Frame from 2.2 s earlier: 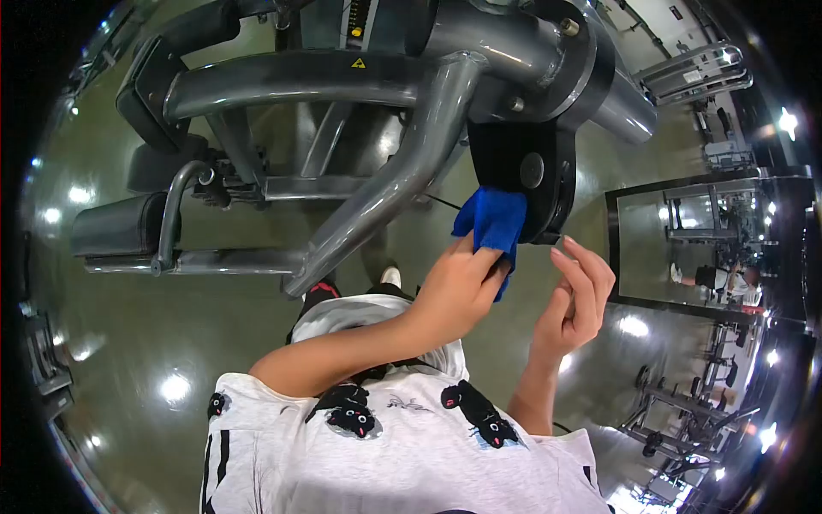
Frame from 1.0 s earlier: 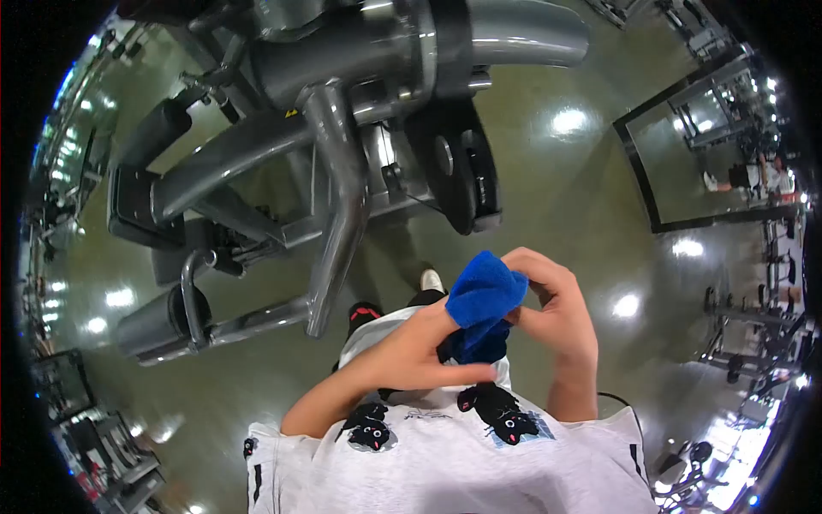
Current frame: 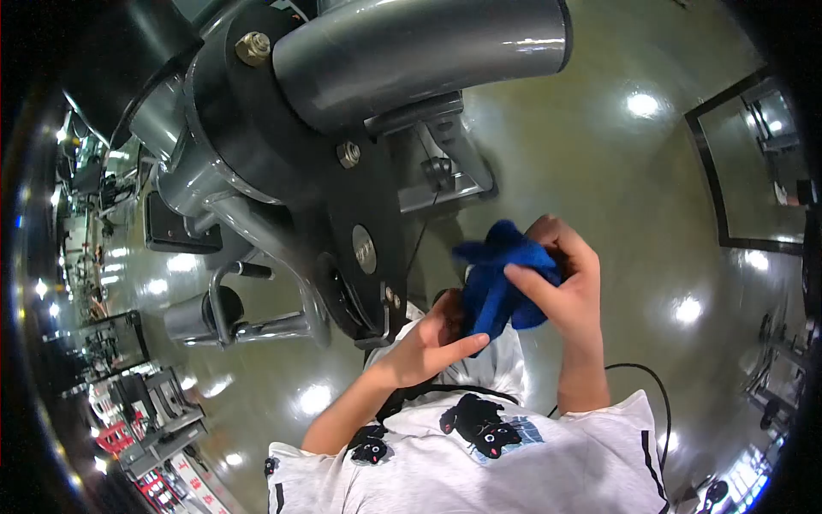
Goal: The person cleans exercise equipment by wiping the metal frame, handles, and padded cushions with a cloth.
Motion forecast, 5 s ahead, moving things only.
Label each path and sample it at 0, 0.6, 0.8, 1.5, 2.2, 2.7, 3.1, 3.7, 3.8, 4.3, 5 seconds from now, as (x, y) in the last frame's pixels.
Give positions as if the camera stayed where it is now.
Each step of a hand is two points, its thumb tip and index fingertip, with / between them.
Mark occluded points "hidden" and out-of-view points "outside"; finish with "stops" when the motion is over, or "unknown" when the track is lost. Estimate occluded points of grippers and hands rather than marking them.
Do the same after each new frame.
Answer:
blue cleaning cloth: (506, 278) (467, 291) (484, 249) (409, 166) (374, 133) (421, 234) (396, 153) (414, 200) (408, 163) (384, 143) (384, 169)
left hand: (485, 338)/(476, 295) (459, 337)/(447, 291) (450, 340)/(445, 306) (452, 340)/(440, 315) (456, 303)/(454, 282) (460, 306)/(451, 284) (456, 308)/(452, 288) (450, 322)/(470, 288) (448, 325)/(471, 292) (464, 321)/(451, 300) (449, 326)/(466, 298)
right hand: (505, 277)/(521, 253) (487, 309)/(455, 271) (490, 218)/(475, 203) (399, 211)/(394, 167) (369, 132)/(362, 94) (432, 273)/(413, 224) (396, 159)/(386, 136) (423, 231)/(398, 168) (402, 193)/(379, 130) (377, 169)/(362, 120) (394, 209)/(371, 126)

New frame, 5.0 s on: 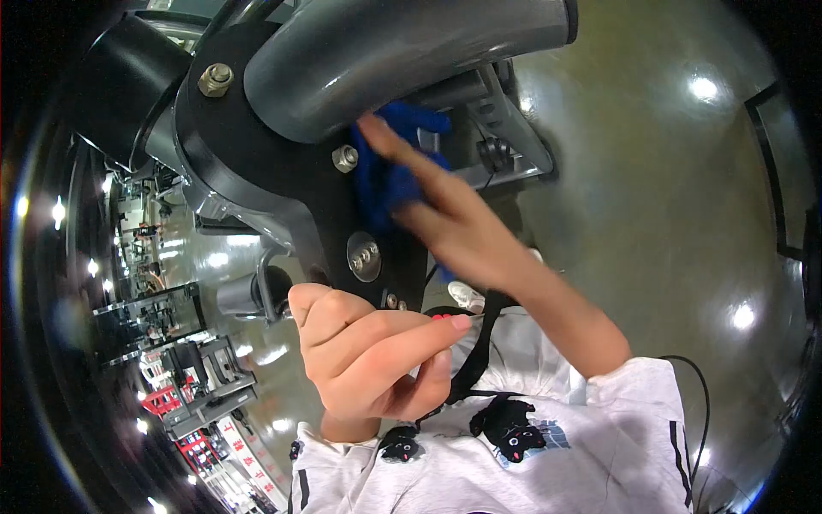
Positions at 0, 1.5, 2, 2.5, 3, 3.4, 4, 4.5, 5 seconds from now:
blue cleaning cloth: (389, 167) (437, 272) (486, 363) (476, 370) (482, 226) (434, 187) (377, 273) (454, 191) (445, 247)
left hand: (439, 340)/(454, 317) (423, 356)/(440, 348) (299, 416)/(319, 409) (428, 388)/(390, 386) (529, 320)/(517, 292) (384, 387)/(365, 367) (266, 376)/(293, 260) (284, 317)/(305, 242) (295, 316)/(310, 238)
right hand: (403, 209)/(371, 124) (452, 319)/(428, 248) (549, 365)/(481, 330) (558, 337)/(478, 290) (544, 155)/(477, 188) (454, 210)/(441, 152) (407, 312)/(336, 255) (473, 185)/(447, 149) (480, 279)/(421, 247)

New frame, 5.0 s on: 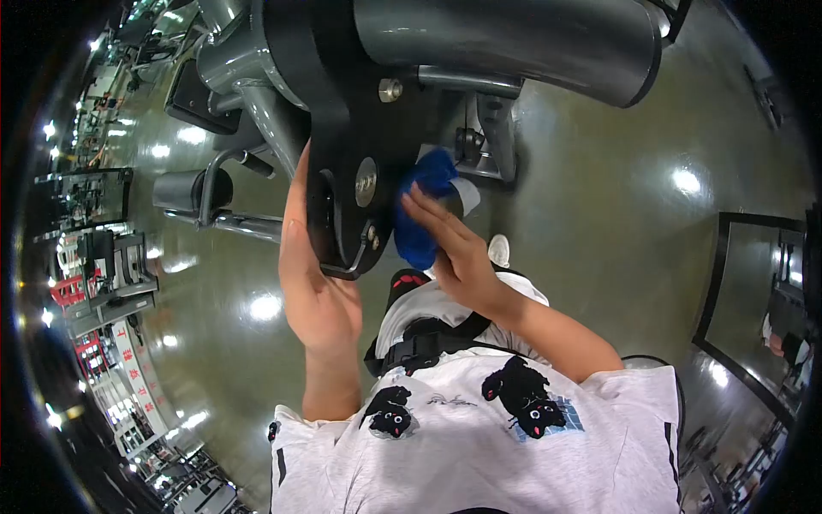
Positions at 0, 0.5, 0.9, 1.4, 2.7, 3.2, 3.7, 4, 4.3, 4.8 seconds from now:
blue cleaning cloth: (421, 208) (422, 108) (421, 217) (446, 106) (459, 169) (469, 106) (470, 76) (470, 80) (422, 162) (432, 96)
left hand: (280, 221)/(316, 150) (279, 223)/(311, 155) (290, 226)/(308, 159) (282, 224)/(305, 160) (285, 217)/(298, 166) (307, 217)/(286, 150) (325, 220)/(275, 150) (315, 211)/(284, 140) (301, 212)/(273, 149) (336, 229)/(344, 201)
right hand: (438, 248)/(404, 200) (432, 138)/(437, 87) (438, 250)/(413, 206) (417, 121)/(430, 99) (449, 200)/(458, 151) (377, 144)/(405, 60) (387, 71)/(382, 45) (395, 115)/(401, 53) (406, 207)/(427, 129) (423, 114)/(442, 46)

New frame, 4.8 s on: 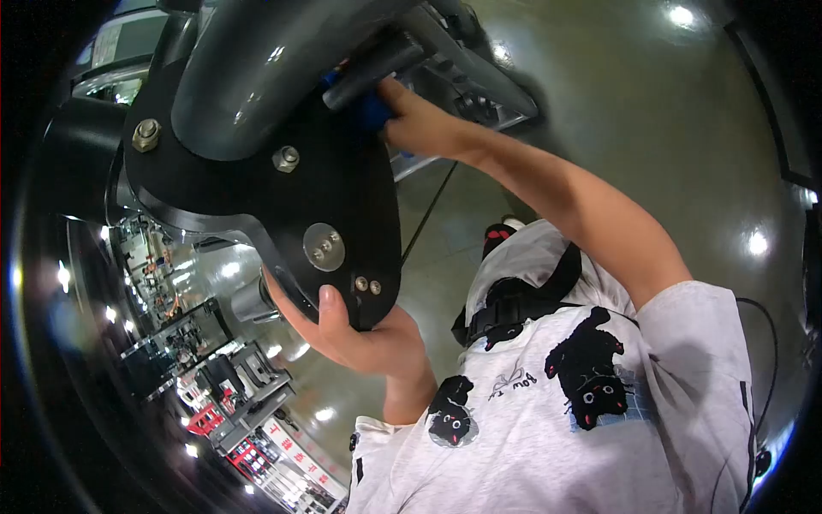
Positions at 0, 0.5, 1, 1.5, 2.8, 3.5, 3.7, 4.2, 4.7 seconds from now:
blue cleaning cloth: (369, 108) (391, 122) (410, 131) (383, 127) (342, 123) (327, 116) (391, 181) (335, 91) (535, 73)
left hand: (337, 295)/(323, 272) (322, 316)/(278, 265) (321, 318)/(301, 292) (323, 317)/(268, 260) (344, 292)/(272, 242) (351, 332)/(344, 265) (379, 309)/(399, 261) (411, 276)/(415, 253) (414, 257)/(415, 236)
right hand: (376, 128)/(337, 62) (379, 140)/(357, 83) (407, 103)/(410, 88) (364, 85)/(340, 77) (342, 87)/(343, 59) (370, 185)/(340, 125) (441, 246)/(405, 185) (376, 102)/(320, 65) (566, 53)/(533, 21)

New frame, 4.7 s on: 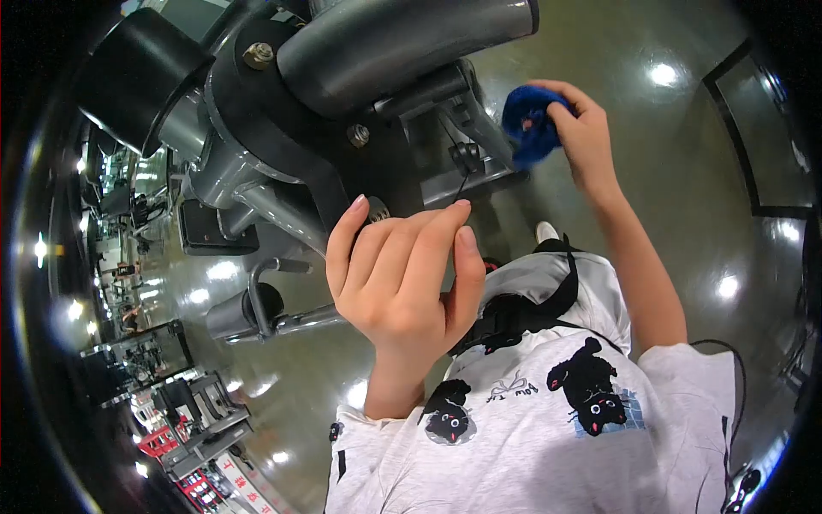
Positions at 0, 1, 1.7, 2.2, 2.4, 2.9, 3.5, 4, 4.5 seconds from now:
blue cleaning cloth: (530, 123) (436, 31) (360, 26) (315, 86) (292, 78) (298, 104) (224, 91) (301, 203) (388, 67)
left hand: (453, 228)/(456, 212) (466, 234)/(470, 225) (477, 231)/(478, 231) (486, 223)/(467, 239) (488, 228)/(475, 234) (492, 228)/(477, 239) (417, 261)/(341, 227) (464, 273)/(368, 212) (469, 295)/(394, 231)
right hand: (555, 109)/(534, 83) (435, 97)/(369, 53) (359, 11)/outside (255, 37)/(240, 44) (349, 144)/(293, 137) (263, 50)/(219, 79) (265, 87)/(220, 122) (368, 245)/(300, 246) (220, 12)/outside

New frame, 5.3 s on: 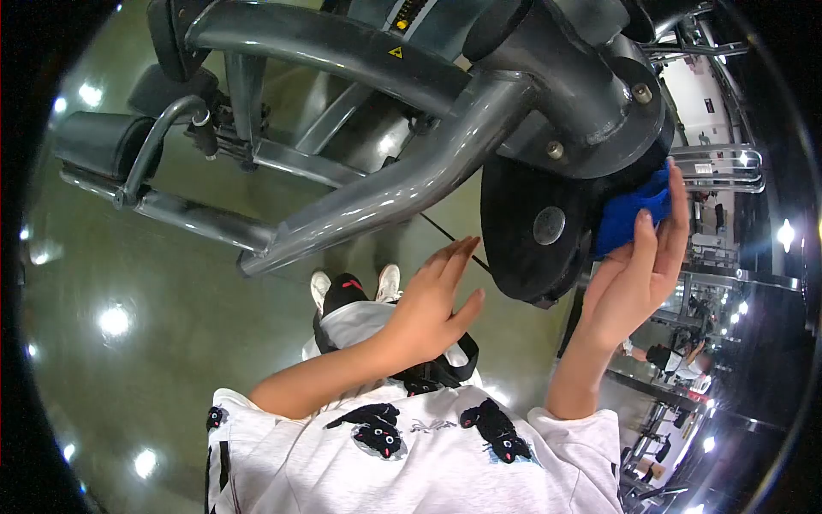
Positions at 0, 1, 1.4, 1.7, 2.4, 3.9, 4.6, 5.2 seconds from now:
blue cleaning cloth: (629, 215) (487, 327) (555, 321) (557, 291) (554, 232) (563, 208) (613, 194) (684, 180)
left hand: (476, 295)/(473, 239) (479, 338)/(474, 304) (533, 318)/(529, 312) (533, 290)/(529, 283) (561, 233)/(542, 212) (558, 224)/(542, 208) (647, 227)/(623, 204) (647, 181)/(673, 171)
right hand: (651, 214)/(678, 174) (521, 323)/(514, 297) (575, 319)/(578, 300) (573, 313)/(578, 291) (563, 244)/(566, 235) (568, 190)/(565, 174) (602, 217)/(627, 210) (681, 186)/(695, 173)

